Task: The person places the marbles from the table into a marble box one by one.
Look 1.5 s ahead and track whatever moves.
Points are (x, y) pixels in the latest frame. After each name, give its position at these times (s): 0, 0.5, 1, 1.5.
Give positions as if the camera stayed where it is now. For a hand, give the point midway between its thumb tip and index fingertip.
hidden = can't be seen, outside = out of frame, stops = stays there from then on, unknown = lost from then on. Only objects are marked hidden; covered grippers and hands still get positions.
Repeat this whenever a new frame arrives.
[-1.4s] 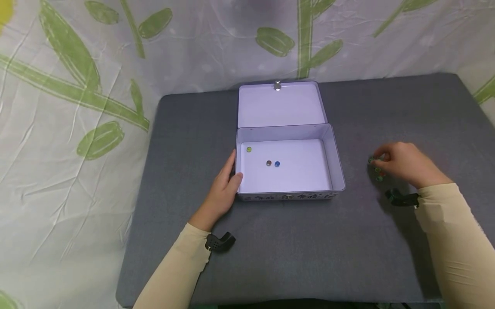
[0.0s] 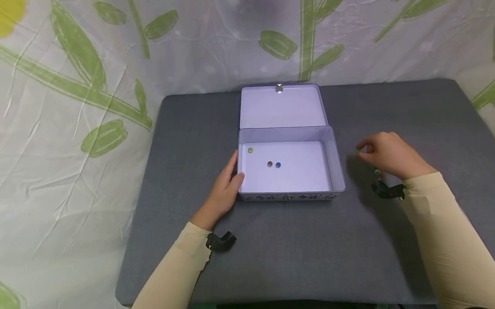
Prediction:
green glass marble: (358, 152) (348, 137) (329, 132) (307, 135)
right hand: (351, 152) (342, 141) (323, 136) (302, 139)

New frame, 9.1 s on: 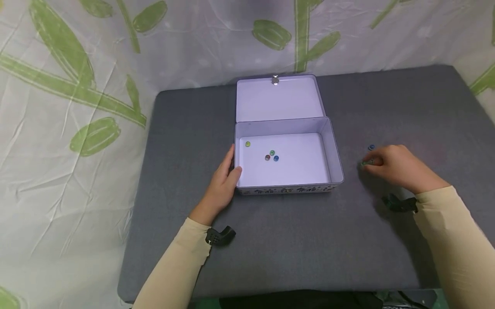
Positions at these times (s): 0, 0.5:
green glass marble: (363, 164) (354, 145)
right hand: (357, 166) (346, 150)

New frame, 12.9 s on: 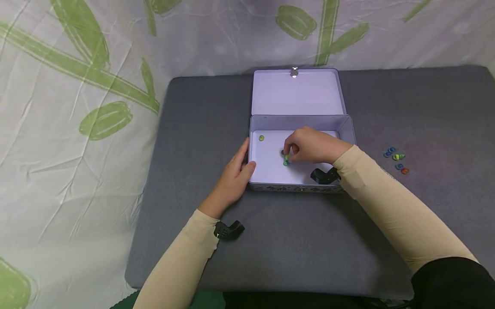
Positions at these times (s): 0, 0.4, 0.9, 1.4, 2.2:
right hand: (285, 158) (286, 156) (289, 148) (311, 143) (370, 151)

